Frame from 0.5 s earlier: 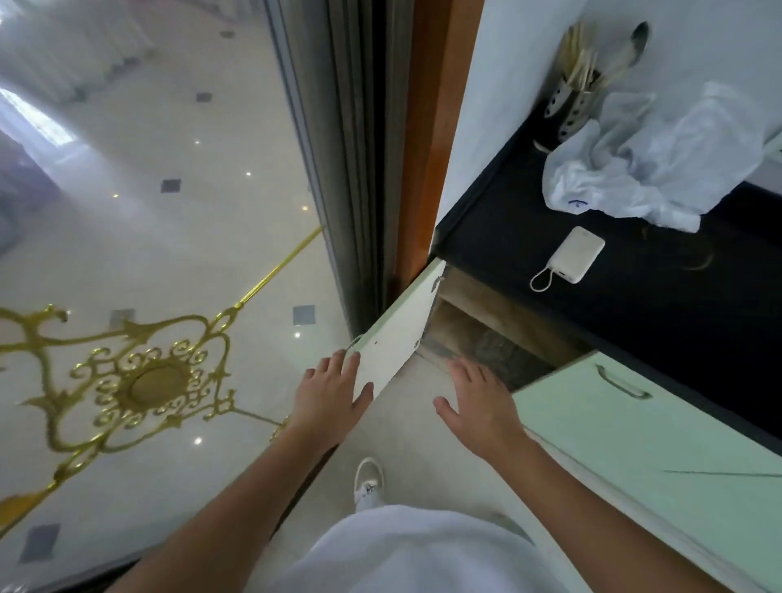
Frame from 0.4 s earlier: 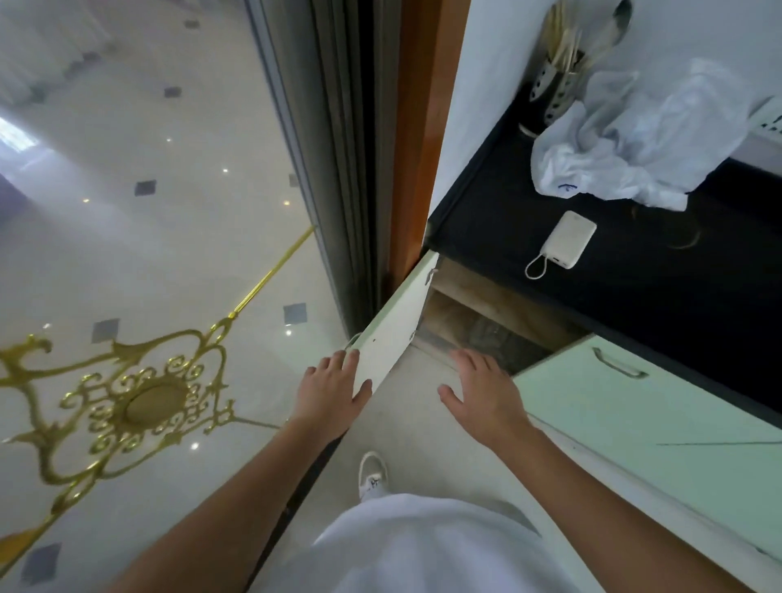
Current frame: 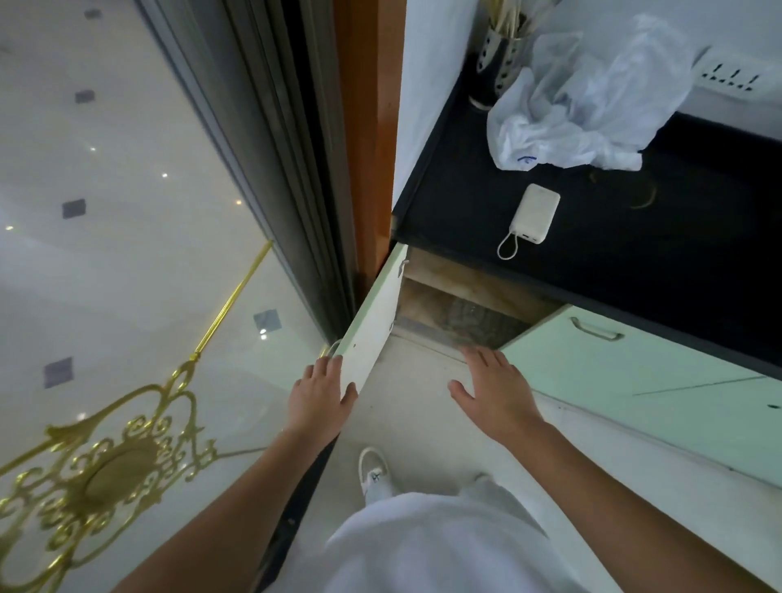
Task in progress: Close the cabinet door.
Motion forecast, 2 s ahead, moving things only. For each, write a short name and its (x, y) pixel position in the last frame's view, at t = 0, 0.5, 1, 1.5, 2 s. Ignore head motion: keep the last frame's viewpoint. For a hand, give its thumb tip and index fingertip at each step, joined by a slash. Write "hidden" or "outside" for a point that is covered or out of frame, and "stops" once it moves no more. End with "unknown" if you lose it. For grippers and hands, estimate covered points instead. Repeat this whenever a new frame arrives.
pale green cabinet door: (371, 324) (413, 345) (432, 346) (480, 308) (506, 294)
left hand: (355, 382)/(340, 358) (393, 393)/(393, 369) (434, 372)/(429, 358) (499, 344)/(483, 323) (517, 324)/(501, 297)
right hand: (450, 376)/(464, 346) (435, 374)/(442, 352) (447, 377)/(447, 363) (529, 336)/(528, 333) (573, 336)/(571, 318)

